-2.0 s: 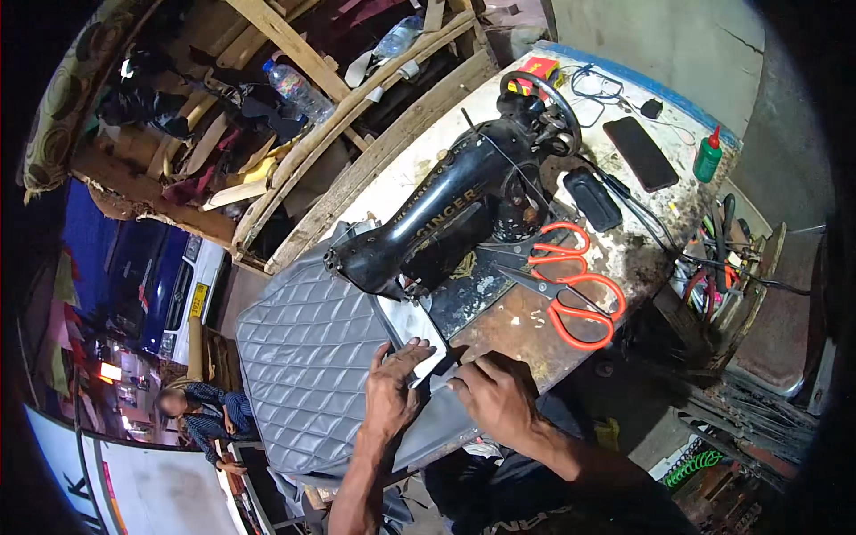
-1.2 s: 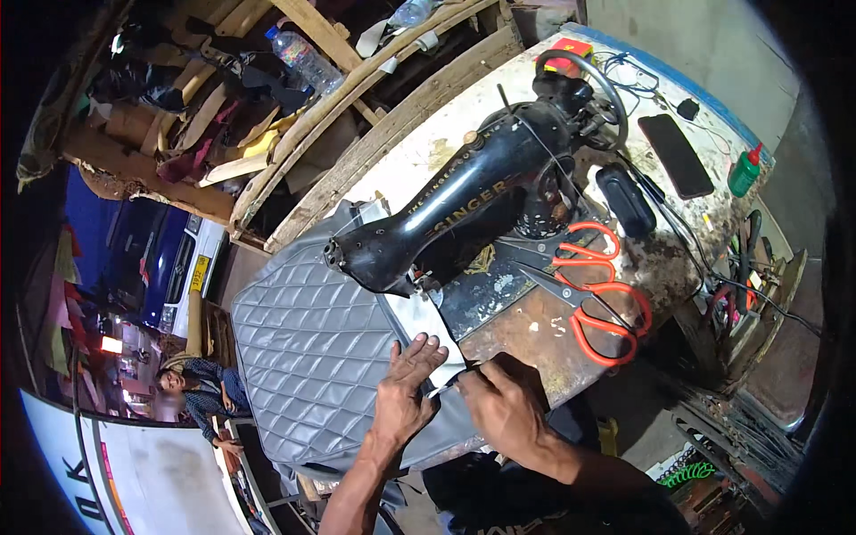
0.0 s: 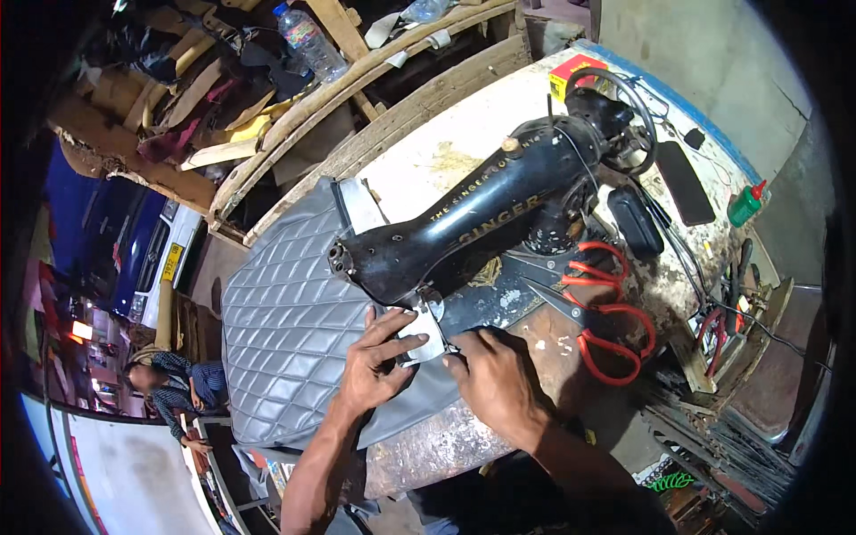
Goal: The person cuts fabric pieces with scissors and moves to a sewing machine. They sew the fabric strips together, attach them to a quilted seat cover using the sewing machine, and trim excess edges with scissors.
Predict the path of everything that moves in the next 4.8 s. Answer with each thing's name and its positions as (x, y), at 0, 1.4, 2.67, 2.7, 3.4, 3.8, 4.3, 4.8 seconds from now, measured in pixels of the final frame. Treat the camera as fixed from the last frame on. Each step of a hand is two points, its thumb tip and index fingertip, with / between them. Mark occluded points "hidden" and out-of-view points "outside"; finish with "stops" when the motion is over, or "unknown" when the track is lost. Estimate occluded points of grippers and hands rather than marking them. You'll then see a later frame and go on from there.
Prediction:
gray quilted seat cover: (305, 334) (292, 327) (292, 305) (292, 306) (285, 310) (282, 310) (285, 313) (289, 322)
left hand: (408, 367)/(423, 339) (424, 366)/(438, 342) (414, 348)/(428, 324) (414, 348)/(428, 323) (405, 348)/(423, 330) (406, 341)/(419, 323) (414, 340)/(421, 329) (425, 346)/(428, 326)

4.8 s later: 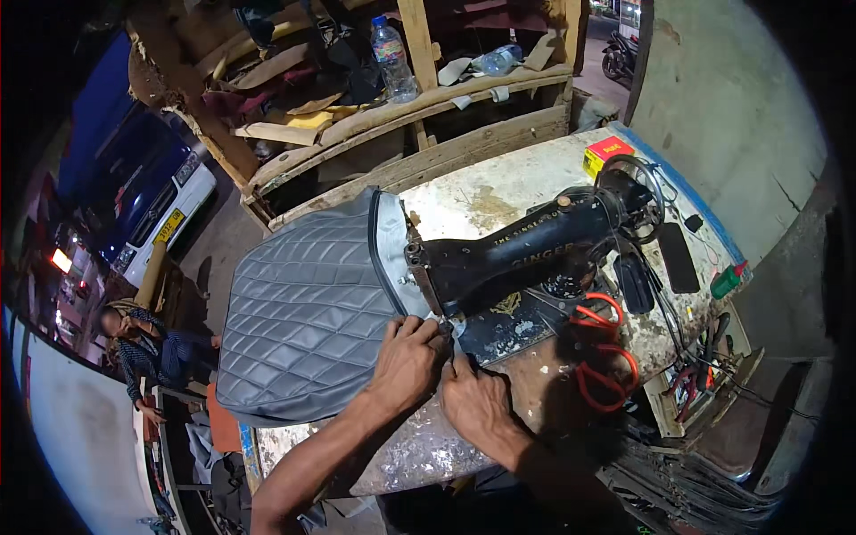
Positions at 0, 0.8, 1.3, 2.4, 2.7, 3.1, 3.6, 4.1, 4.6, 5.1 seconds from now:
right hand: (452, 382)/(454, 369) (425, 399)/(435, 382) (422, 408)/(431, 394) (417, 414)/(426, 410) (420, 415)/(421, 389) (410, 398)/(413, 361) (453, 390)/(450, 378) (460, 250)/(450, 248) (465, 249)/(450, 245) (460, 256)/(451, 246)

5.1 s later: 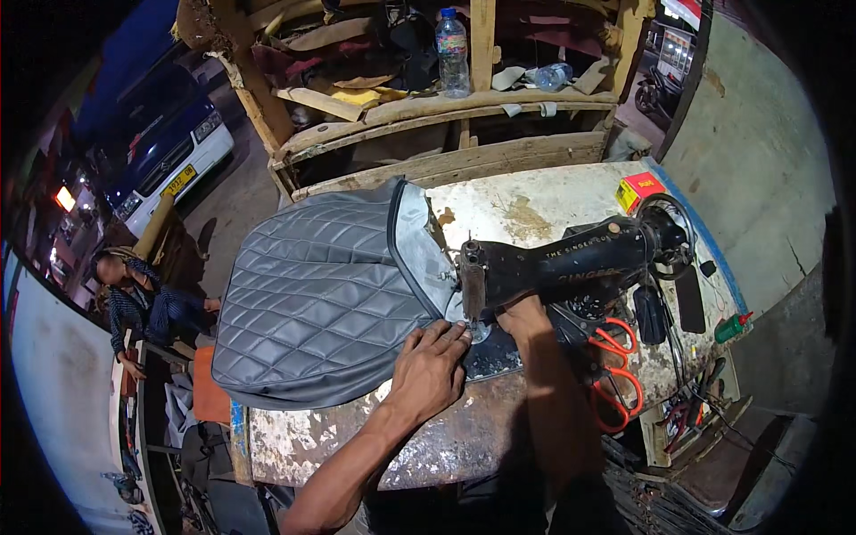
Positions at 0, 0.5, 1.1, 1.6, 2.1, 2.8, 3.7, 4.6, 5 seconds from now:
gray quilted seat cover: (328, 294) (313, 293) (271, 297) (277, 303) (272, 308) (277, 301) (264, 311) (282, 340) (302, 368)
large orange-handled scissors: (605, 383) (605, 383) (598, 380) (441, 431) (416, 429) (391, 404) (342, 387) (495, 398) (567, 415)
left hand: (458, 367)/(469, 336) (433, 356)/(441, 335) (334, 355)/(330, 332) (359, 362)/(351, 337) (356, 357)/(356, 345) (344, 339)/(351, 335) (302, 341)/(315, 339) (326, 439)/(327, 400) (395, 533)/(388, 508)
right hand: (496, 260)/(487, 249) (522, 288)/(514, 295) (604, 402)/(623, 364) (457, 441)/(472, 392) (437, 450)/(442, 411) (409, 444)/(413, 387) (400, 393)/(373, 350) (515, 406)/(524, 367) (454, 429)/(465, 394)

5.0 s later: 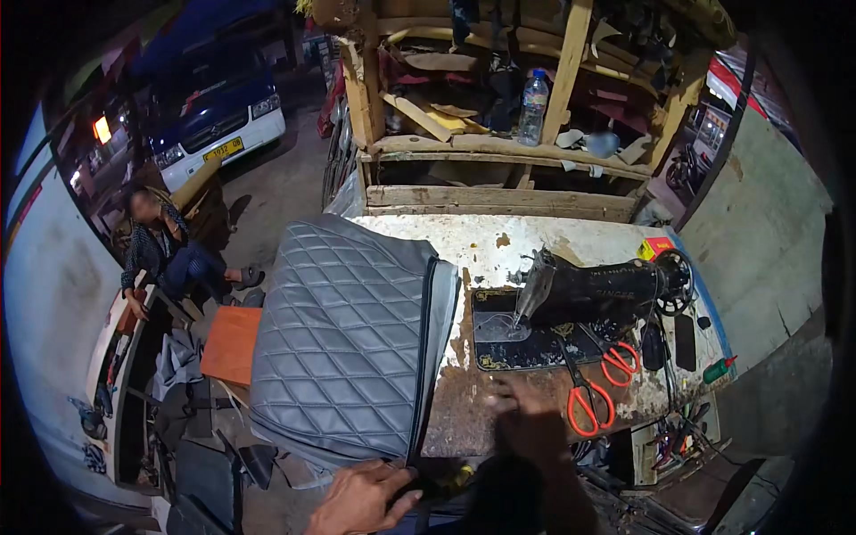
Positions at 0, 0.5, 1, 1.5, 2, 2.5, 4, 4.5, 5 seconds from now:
gray quilted seat cover: (348, 341) (349, 428) (343, 427) (333, 406) (329, 409) (329, 409) (351, 446) (361, 477) (361, 475)
large orange-handled scissors: (582, 388) (582, 388) (582, 388) (582, 388) (562, 406) (469, 404) (575, 387) stops
left hand: (419, 501)/(415, 476) (446, 507)/(452, 497) (442, 368)/(445, 350) (462, 372)/(459, 365) (503, 331)/(499, 340) (494, 315)/(492, 318) (411, 384)/(407, 372) (403, 447)/(409, 410) (408, 424)/(399, 396)
right hand: (489, 406)/(500, 379) (461, 403)/(470, 379) (442, 377)/(447, 368) (555, 366)/(567, 351) (568, 409)/(567, 391) (479, 439)/(491, 396) (436, 412)/(424, 395) (442, 413)/(422, 407) (435, 424)/(417, 425)

